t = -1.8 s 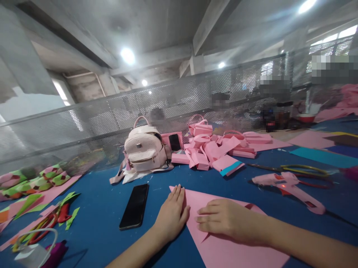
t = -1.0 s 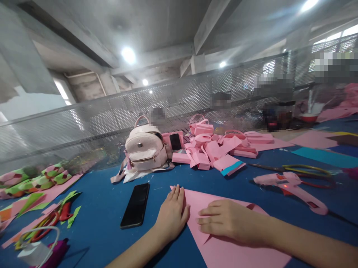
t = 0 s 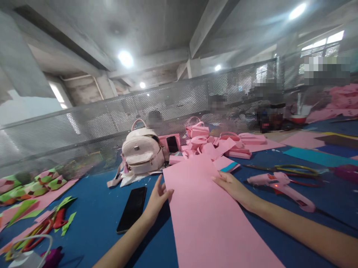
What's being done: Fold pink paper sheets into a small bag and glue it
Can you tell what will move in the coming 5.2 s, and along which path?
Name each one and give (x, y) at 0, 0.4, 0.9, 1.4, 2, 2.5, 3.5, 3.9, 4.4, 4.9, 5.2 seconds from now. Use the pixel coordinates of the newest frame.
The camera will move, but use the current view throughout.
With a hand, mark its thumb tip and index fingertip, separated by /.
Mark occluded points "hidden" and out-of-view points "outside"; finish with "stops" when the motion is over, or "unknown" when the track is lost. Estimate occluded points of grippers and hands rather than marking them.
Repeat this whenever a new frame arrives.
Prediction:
pink paper sheet: (208, 214) (200, 210) (195, 210) (199, 199) (203, 213) (197, 214) (201, 228) (201, 227) (202, 229) (204, 232) (203, 232)
left hand: (174, 188)/(168, 175) (175, 190)/(180, 188) (172, 188)/(175, 183) (157, 172)/(154, 162) (173, 186)/(179, 175) (169, 191)/(172, 194) (188, 220)/(188, 195) (188, 239)/(188, 206) (192, 247)/(193, 209) (193, 259)/(195, 217) (175, 232)/(184, 207)
right hand: (209, 177)/(202, 175) (209, 180)/(204, 181) (209, 180)/(204, 178) (215, 179)/(209, 177) (204, 178)/(201, 183) (201, 189)/(190, 184) (207, 222)/(193, 195) (212, 234)/(197, 205) (214, 243)/(195, 206) (218, 252)/(198, 212) (215, 217)/(209, 208)

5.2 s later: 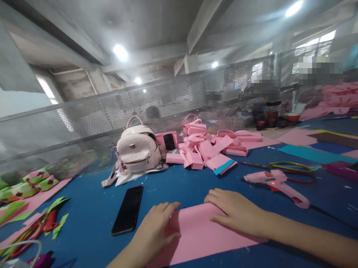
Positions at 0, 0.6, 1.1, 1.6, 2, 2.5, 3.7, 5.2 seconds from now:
pink paper sheet: (201, 232) (193, 210) (197, 206) stops
left hand: (173, 233)/(182, 206) (173, 205)/(177, 194) (178, 208)/(189, 193) (175, 208)/(188, 191) (168, 209)/(187, 193) stops
right hand: (213, 216)/(207, 207) (206, 197)/(199, 187) (201, 205)/(190, 188) (200, 202)/(191, 186) unknown

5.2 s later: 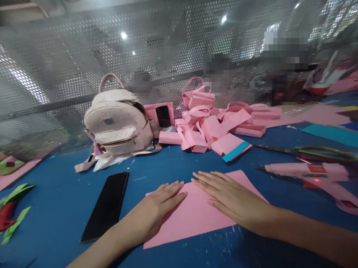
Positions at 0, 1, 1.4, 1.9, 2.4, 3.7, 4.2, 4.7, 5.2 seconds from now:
pink paper sheet: (200, 208) (201, 206) (201, 207) (199, 217) (207, 215) (200, 204) (201, 202) (203, 215) (211, 226)
left hand: (159, 209)/(188, 195) (181, 233)/(205, 217) outside/(209, 226) outside/(209, 237) outside/(212, 247) unknown
right hand: (207, 202)/(193, 182) (208, 201)/(192, 182) (205, 200)/(189, 184) (170, 209)/(156, 199) (145, 216)/(135, 205) (235, 189)/(222, 177) (227, 189)/(236, 181) (225, 190)/(223, 178) (191, 195)/(202, 189)

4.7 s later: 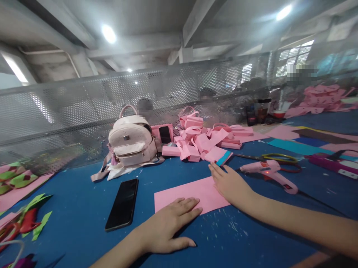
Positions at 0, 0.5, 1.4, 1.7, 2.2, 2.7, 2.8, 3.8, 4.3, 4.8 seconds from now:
pink paper sheet: (197, 197) (202, 201) (202, 202) (203, 207) (205, 216) (204, 224) (203, 225) (202, 228) (198, 219) (196, 211)
left hand: (198, 253)/(206, 208) (191, 224)/(201, 212) (173, 182)/(176, 181) (174, 185)/(179, 192) (178, 188)/(179, 201) (175, 186)/(177, 199) (174, 186)/(176, 197) (181, 190)/(173, 206) (166, 181)/(162, 196) (159, 178)/(156, 191)
right hand: (212, 184)/(211, 176) (189, 186)/(196, 183) (194, 175)/(197, 179) (192, 182)/(192, 182) (192, 191)/(185, 183) (193, 201)/(192, 197) (194, 203)/(193, 200) (193, 178)/(195, 180) (191, 186)/(197, 190) (192, 189)/(207, 193)

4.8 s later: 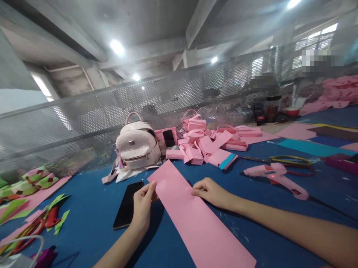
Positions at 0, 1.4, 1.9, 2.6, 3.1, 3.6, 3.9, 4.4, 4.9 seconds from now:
pink paper sheet: (193, 214) (187, 203) (185, 202) (178, 192) (173, 186) (164, 181) (161, 179) (158, 178) (194, 216)
left hand: (158, 182)/(156, 194) (167, 187)/(168, 198) (164, 185)/(164, 198) (158, 182)/(160, 191) (154, 180)/(155, 184) (147, 178)/(148, 183) (145, 176)/(146, 182) (144, 176)/(145, 181) (173, 192)/(171, 206)
right hand: (189, 192)/(205, 196) (189, 188)/(198, 197) (191, 185)/(208, 193) (191, 184)/(206, 191) (191, 183)/(207, 189) (192, 180)/(201, 191) (192, 179)/(204, 191) (194, 178)/(198, 192) (191, 195)/(186, 187)

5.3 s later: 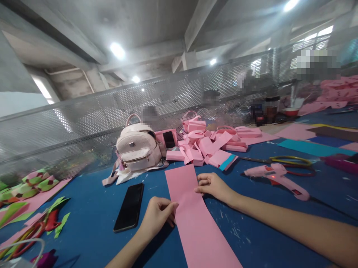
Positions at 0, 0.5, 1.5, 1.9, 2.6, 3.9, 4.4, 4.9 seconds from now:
pink paper sheet: (197, 222) (197, 223) (200, 224) (198, 223) (172, 222) (176, 193) (177, 193) (183, 194)
left hand: (181, 201)/(176, 217) (182, 203)/(176, 219) (187, 212)/(181, 227) (185, 210)/(179, 226) (170, 196)/(173, 184) (168, 196)/(169, 200) (170, 197)/(172, 198) (181, 211)/(182, 218)
right hand: (193, 190)/(194, 187) (194, 182)/(196, 180) (197, 174)/(202, 177) (200, 169)/(205, 178) (193, 190)/(195, 188) (198, 185)/(194, 187) (199, 187)/(196, 183) (203, 169)/(200, 171)

